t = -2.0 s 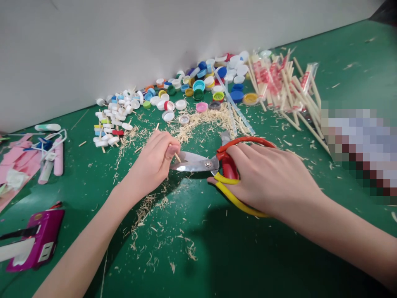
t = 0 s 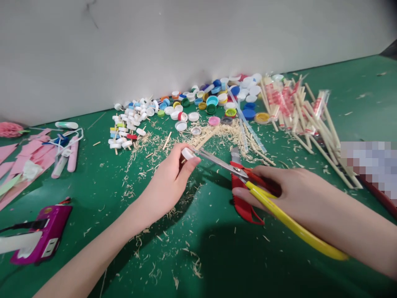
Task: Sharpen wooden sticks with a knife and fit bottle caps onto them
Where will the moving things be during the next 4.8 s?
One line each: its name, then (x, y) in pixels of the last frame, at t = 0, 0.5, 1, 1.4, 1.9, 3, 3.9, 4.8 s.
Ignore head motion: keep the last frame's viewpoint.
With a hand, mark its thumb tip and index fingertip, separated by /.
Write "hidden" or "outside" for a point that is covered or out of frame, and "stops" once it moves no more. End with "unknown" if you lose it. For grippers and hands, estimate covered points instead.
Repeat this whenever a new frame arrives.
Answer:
scissors with red and yellow handles: (248, 177) (248, 181) (248, 181) (246, 181) (245, 185) (228, 190) (228, 187) (227, 186)
wooden stick with white bottle cap: (196, 150) (206, 151) (207, 150) (215, 162) (217, 163) (202, 174) (203, 170) (199, 169)
left hand: (198, 156)/(194, 156) (207, 156)/(203, 170) (208, 157)/(204, 173) (211, 171)/(214, 177) (214, 175)/(216, 181) (222, 185)/(193, 179) (207, 171)/(196, 176) (220, 175)/(197, 174)
right hand: (229, 189)/(253, 194) (229, 199)/(248, 200) (228, 198)/(246, 194) (226, 202)/(240, 187) (227, 193)/(246, 193) (237, 192)/(240, 190) (233, 189)/(242, 185) (231, 189)/(241, 189)

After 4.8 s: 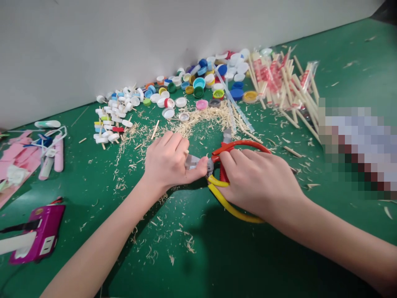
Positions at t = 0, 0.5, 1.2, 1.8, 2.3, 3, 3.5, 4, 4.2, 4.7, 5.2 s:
scissors with red and yellow handles: (216, 167) (216, 163) (219, 157) (224, 152) (239, 148) (242, 155) stops
wooden stick with white bottle cap: (187, 153) hidden hidden (196, 140) (202, 126) (209, 125) (215, 118) (213, 118) (213, 121) stops
left hand: (206, 157)/(185, 159) (203, 147)/(187, 155) (200, 140)/(188, 144) (191, 141)/(187, 141) (200, 136)/(191, 124) (207, 129)/(199, 154) (205, 122)/(200, 150) (192, 116)/(214, 156) (192, 116)/(211, 159) (189, 116)/(200, 163) (189, 118)/(200, 164)
right hand: (219, 169)/(229, 168) (220, 167)/(229, 164) (221, 160)/(232, 154) (212, 163)/(234, 146) (213, 157)/(240, 156) (230, 181)/(225, 167) unknown

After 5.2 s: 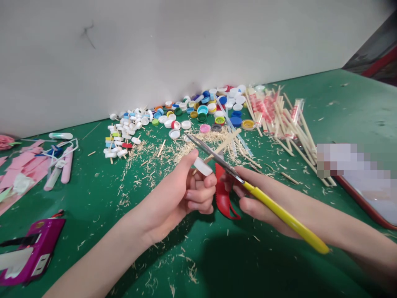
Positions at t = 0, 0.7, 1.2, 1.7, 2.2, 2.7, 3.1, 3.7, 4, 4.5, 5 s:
scissors with red and yellow handles: (243, 182) (243, 183) (244, 184) (236, 176) (226, 187) (223, 190) (222, 193) (220, 192) (220, 192) (233, 173) (233, 176)
wooden stick with white bottle cap: (215, 152) (216, 153) (215, 157) (213, 161) (199, 179) (196, 179) hidden hidden hidden (209, 156) (210, 156)
left hand: (197, 147)/(206, 189) (198, 145)/(206, 189) (204, 146)/(200, 187) (180, 152)/(177, 134) (222, 197)/(191, 176) (213, 186)/(192, 180) (214, 184)/(191, 181) (214, 183)/(192, 181) (213, 182)/(192, 181) (198, 170)/(182, 154) (193, 158)/(199, 166)
right hand: (232, 208)/(231, 196) (230, 209)/(222, 188) (223, 197)/(229, 191) (224, 181)/(243, 177) (226, 191)/(237, 185) (228, 194)/(235, 190) (225, 195)/(233, 194) (223, 198)/(234, 194) (222, 196)/(233, 192) (217, 184)/(240, 176) (218, 204)/(233, 183)

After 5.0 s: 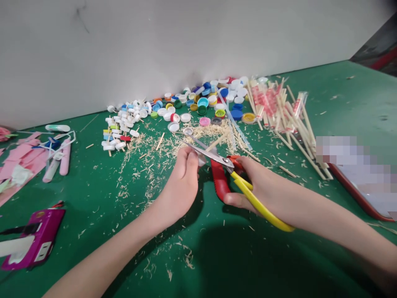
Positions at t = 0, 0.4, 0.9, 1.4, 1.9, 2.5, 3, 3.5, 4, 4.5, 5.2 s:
scissors with red and yellow handles: (232, 169) (238, 171) (236, 161) (236, 166) (242, 174) (242, 178) (242, 177) (230, 169) (231, 171) (224, 167) (225, 163)
wooden stick with white bottle cap: (210, 148) (213, 146) (212, 144) (225, 142) (239, 148) (241, 153) (250, 153) (216, 152) (217, 154) (206, 150) (204, 142)
left hand: (192, 150)/(199, 159) (197, 144)/(202, 159) (205, 150)/(209, 152) (215, 156)/(213, 145) (227, 159)/(223, 146) (229, 172)/(225, 153) (242, 167)/(231, 149) (207, 160)/(205, 147) (205, 163)/(208, 153) (200, 156)/(201, 152) (200, 149)/(196, 148)
right hand: (216, 195)/(232, 176) (231, 207)/(227, 174) (241, 171)/(251, 174) (228, 175)/(240, 183) (231, 180)/(241, 194) (240, 179)/(245, 192) (235, 188)/(250, 204) (220, 182)/(237, 160) (217, 204)/(231, 168) (216, 210)/(226, 168) (252, 181)/(236, 181)

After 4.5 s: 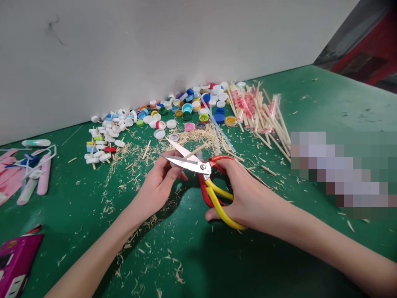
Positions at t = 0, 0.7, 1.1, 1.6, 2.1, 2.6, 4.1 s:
scissors with red and yellow handles: (208, 171) (205, 169) (220, 161) (205, 178) (210, 172) (215, 164) (199, 176)
wooden stick with white bottle cap: (187, 156) (183, 149) (205, 133) (180, 149) (182, 145) (184, 141) (162, 155)
left hand: (181, 164)/(183, 158) (179, 157)/(177, 155) (184, 158)/(183, 145) (214, 183)/(210, 176) (212, 178)/(206, 175) (173, 167)/(163, 151) (157, 158)/(164, 167)
right hand: (202, 216)/(210, 172) (229, 186)/(216, 186) (229, 183)/(222, 194) (213, 191)/(206, 199) unknown

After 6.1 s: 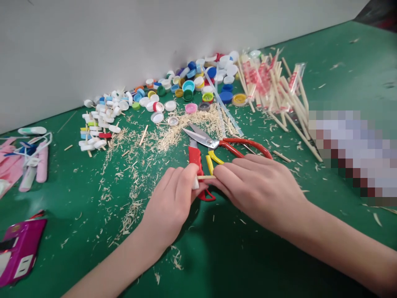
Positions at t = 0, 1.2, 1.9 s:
wooden stick with white bottle cap: (204, 178) (204, 176) (190, 172)
left hand: (201, 185)/(203, 168) (206, 175)/(199, 168) (194, 176)/(189, 161)
right hand: (212, 175)/(226, 186) (220, 175)/(230, 194) (255, 141)/(254, 133)

